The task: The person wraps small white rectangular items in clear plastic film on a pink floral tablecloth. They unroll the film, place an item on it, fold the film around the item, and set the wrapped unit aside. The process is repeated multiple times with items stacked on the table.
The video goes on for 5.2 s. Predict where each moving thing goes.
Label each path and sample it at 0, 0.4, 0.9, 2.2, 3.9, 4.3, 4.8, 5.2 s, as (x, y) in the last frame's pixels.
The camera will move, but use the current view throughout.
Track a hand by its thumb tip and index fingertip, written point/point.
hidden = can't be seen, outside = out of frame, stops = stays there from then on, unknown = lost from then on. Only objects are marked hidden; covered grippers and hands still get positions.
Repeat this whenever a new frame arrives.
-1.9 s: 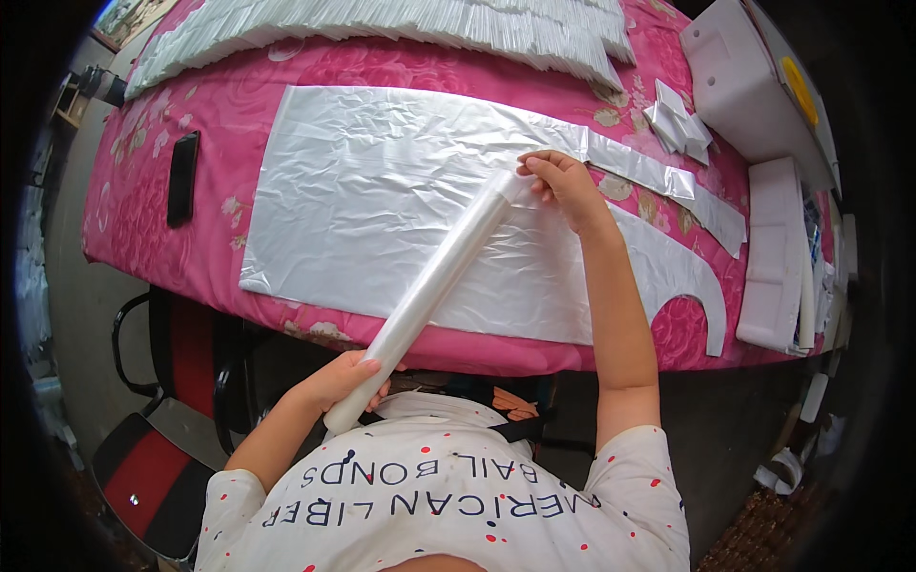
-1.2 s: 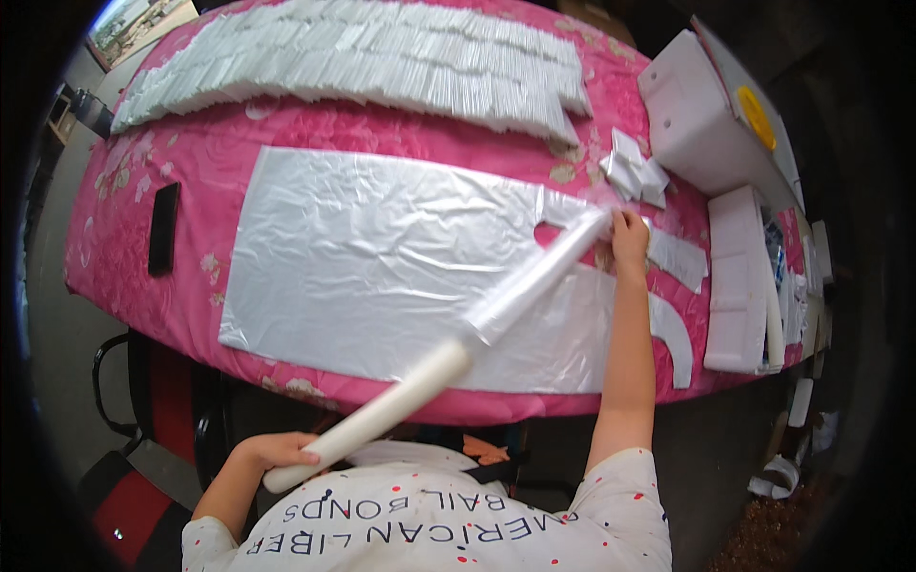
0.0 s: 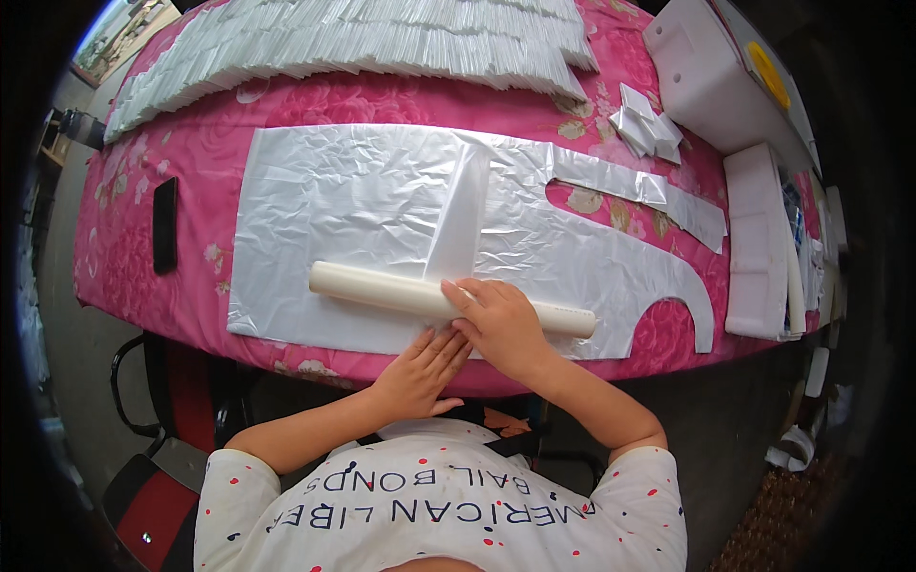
white plastic tube: (449, 302) (589, 231) (475, 220) (484, 192) stops
thin white plastic apron: (455, 243) (458, 263) (452, 277) (453, 237) (453, 264) (460, 270) (422, 292) (392, 385)
left hand: (461, 403)/(462, 345) (441, 398)/(461, 347) (436, 386)/(465, 361) (451, 323)/(453, 265) (452, 285)/(431, 221) (482, 312)/(451, 232) (377, 388)/(385, 380) (383, 396)/(385, 383)
right hand: (460, 321)/(453, 282) (592, 255)/(599, 221) (492, 236)/(475, 206) (460, 271)/(470, 286) (466, 273)/(474, 286) (476, 288)/(487, 284) (387, 317)/(392, 262) (401, 382)/(398, 369)

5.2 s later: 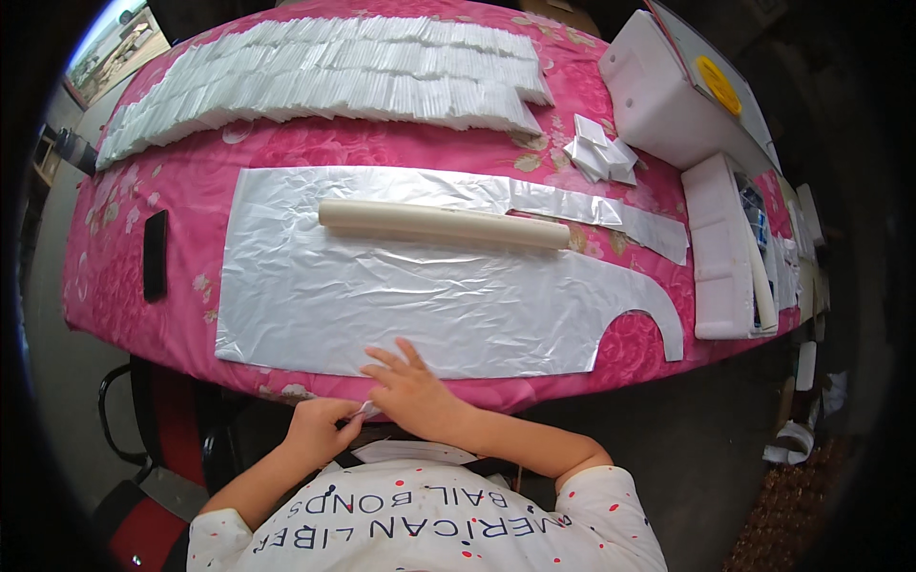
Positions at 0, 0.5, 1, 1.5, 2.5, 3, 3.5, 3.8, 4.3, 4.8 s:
thin white plastic apron: (369, 408) (507, 202) (538, 169) hidden hidden hidden hidden hidden hidden hidden
bunch of folded white aprons: (601, 152) (601, 152) (590, 154) (588, 159) (535, 171) (539, 177) (440, 268) (435, 311) (440, 304) (443, 318)
left hand: (361, 419)/(363, 407) (496, 197)/(501, 198) (536, 155)/(539, 159) (536, 160)/(534, 160) (529, 152)/(525, 159) (533, 156)/(529, 165) (432, 270)/(424, 252) (448, 348)/(427, 278) (459, 363)/(409, 259) (459, 358)/(434, 287)
right hand: (377, 404)/(374, 392) (566, 169)/(577, 153) (607, 135)/(606, 125) (597, 153)/(603, 142) (567, 153)/(569, 148) (600, 159)/(599, 144) (458, 305)/(503, 234) (422, 340)/(454, 262) (427, 339)/(455, 271) (443, 336)/(452, 286)

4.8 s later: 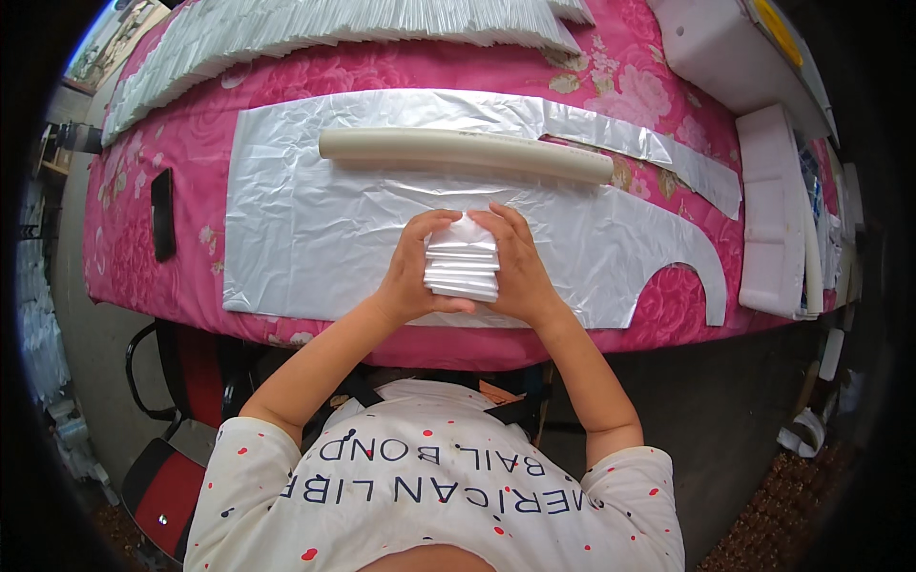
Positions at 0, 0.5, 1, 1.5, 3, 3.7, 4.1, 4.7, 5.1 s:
white plastic tube: (467, 149) (467, 149) (467, 149) (467, 149) (467, 149) (467, 149) (463, 175) (453, 243) (485, 248)
thin white plastic apron: (401, 200) (401, 200) (401, 200) (401, 200) (401, 200) (401, 200) (401, 200) (401, 200) (517, 226)
bunch of folded white aprons: (461, 260) (462, 247) (472, 320) (446, 248) (572, 25) (571, 19) (571, 19) hidden hidden
left hand: (479, 305)/(452, 224) (474, 266)/(452, 225) (439, 363)/(494, 220) (450, 277)/(441, 224) (417, 228)/(407, 160) (401, 260)/(393, 206) (414, 308)/(407, 255) (465, 297)/(458, 232) (494, 306)/(497, 246)
right hand: (465, 277)/(474, 223) (456, 258)/(462, 230) (495, 343)/(432, 308) (471, 290)/(477, 214) (561, 63)/(581, 23) (565, 105)/(588, 71) (514, 227)/(531, 193) (600, 239)/(609, 207) (705, 260)/(713, 249)

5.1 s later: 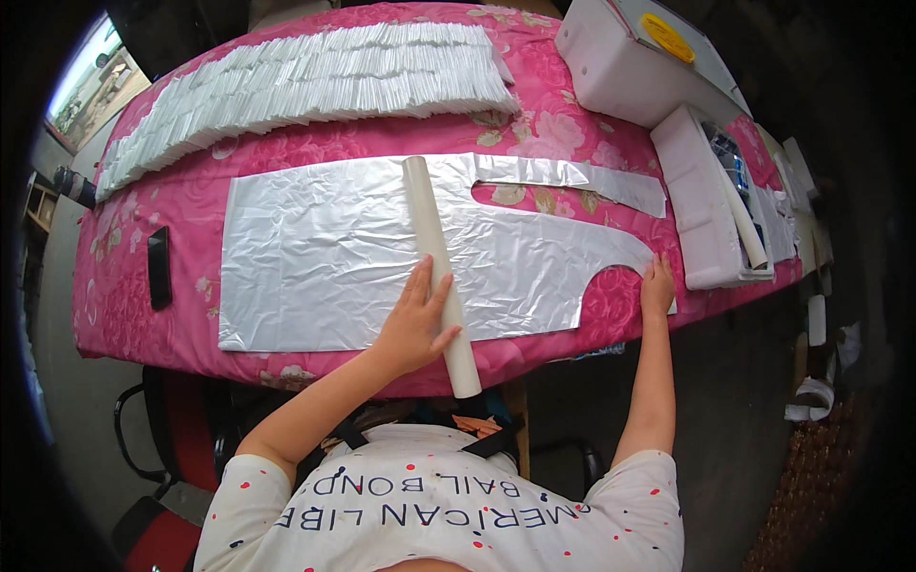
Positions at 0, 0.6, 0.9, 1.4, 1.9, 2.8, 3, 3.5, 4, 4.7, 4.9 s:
white plastic tube: (441, 276) (458, 278) (458, 278) (463, 282) (464, 274) (464, 274) (464, 274) (464, 277) (312, 265) (255, 273) (271, 255)
thin white plastic apron: (465, 257) (429, 256) (383, 265) (365, 249) (374, 245) (352, 249) (347, 250) (334, 243) (313, 251) (264, 254) (290, 228)
left hand: (456, 327)/(451, 274) (466, 300)/(468, 277) (294, 284)/(297, 281) (432, 291)/(435, 251) (446, 300)/(445, 255) (452, 293)/(450, 252) (439, 285)/(439, 245) (424, 170)/(440, 186) (223, 278)/(236, 267) (270, 370)/(273, 343) (250, 366)/(311, 347)
right hand: (649, 264)/(655, 254) (488, 299)/(488, 291) (461, 343)/(460, 319) (454, 383)/(476, 383) (482, 184)/(474, 202) (265, 263)/(271, 238) (262, 299)/(259, 255) (472, 320)/(460, 278) (298, 323)/(277, 297) (238, 238)/(251, 222) (259, 205)/(260, 188)

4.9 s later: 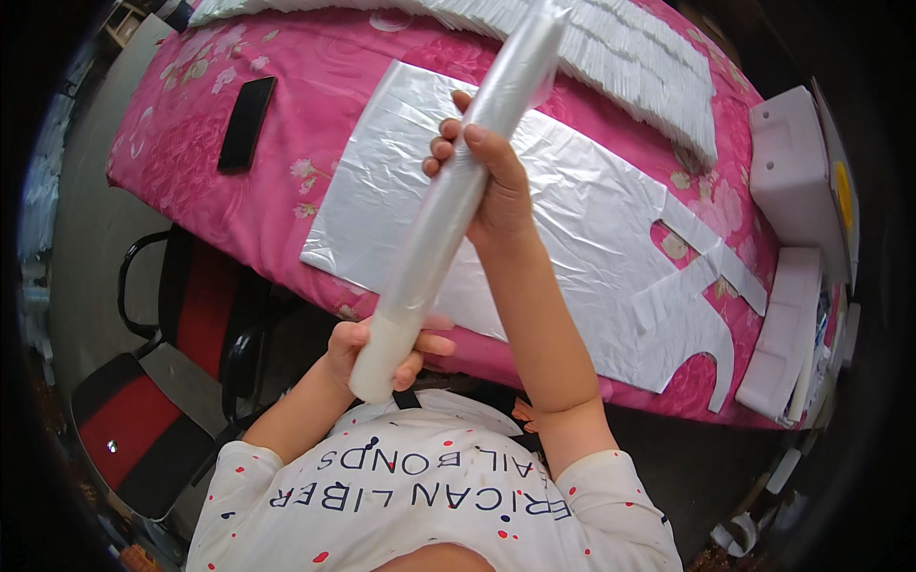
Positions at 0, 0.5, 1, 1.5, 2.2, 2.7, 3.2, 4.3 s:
white plastic tube: (455, 200) (505, 259) (475, 296) (476, 302) (470, 305) (464, 370) (457, 343) (531, 274)
thin white plastic apron: (469, 164) (524, 238) (510, 271) (507, 276) (503, 280) (617, 267) (560, 230) (543, 230)
left hand: (360, 322)/(443, 323) (459, 324)/(456, 326) (423, 362)/(419, 369) (424, 361)/(429, 368) (418, 361)/(429, 365) (391, 399)/(395, 383) (340, 335)/(360, 299) (466, 381)/(514, 343)
right hand: (473, 131)/(457, 99) (538, 187)/(544, 181) (596, 194)/(590, 191) (587, 197)/(583, 205) (582, 200)/(583, 212) (668, 192)/(665, 200) (633, 161)/(630, 170) (589, 159)/(588, 167)

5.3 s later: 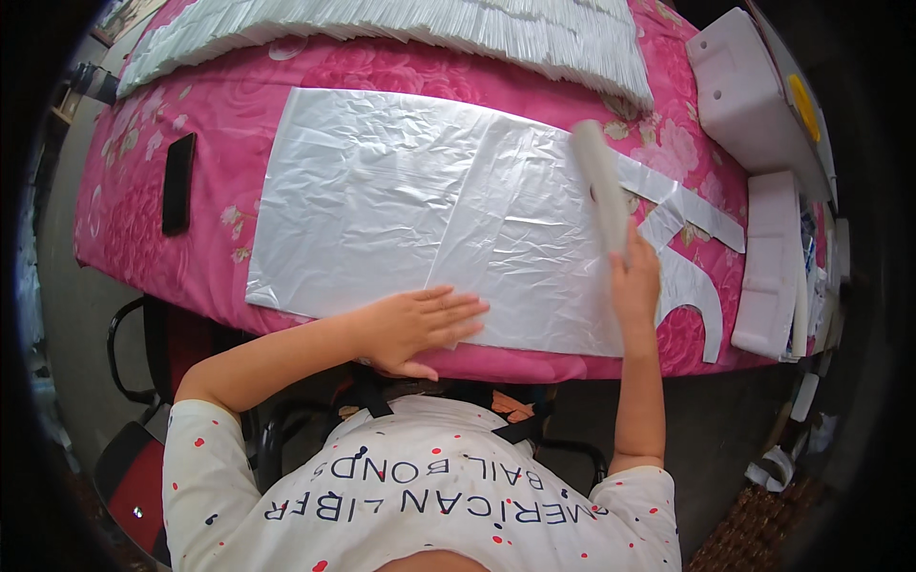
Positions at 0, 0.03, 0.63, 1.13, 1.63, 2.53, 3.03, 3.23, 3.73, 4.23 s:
white plastic tube: (613, 226) (624, 228) (495, 178) (504, 157) stops
thin white plastic apron: (475, 229) (477, 229) (468, 262) (468, 278) (469, 281) (480, 221) (471, 284) (472, 285) (478, 230) (477, 227)
left hand: (439, 375)/(479, 317) (439, 373)/(478, 316) (448, 368)/(482, 344) (435, 370)/(464, 355) (453, 323)/(460, 263) (470, 304)/(462, 236) (444, 310)/(460, 299) (444, 308)/(460, 299) (451, 282)/(436, 225) (477, 304)/(475, 245)
right hand: (616, 256)/(632, 216) (617, 256)/(634, 217) (513, 199)/(495, 162) (490, 320)/(460, 296) (492, 293)/(478, 277) (492, 270)/(503, 263) (491, 304)/(477, 288) (493, 312)/(479, 296) (492, 262)/(494, 273) (492, 267)/(501, 256)

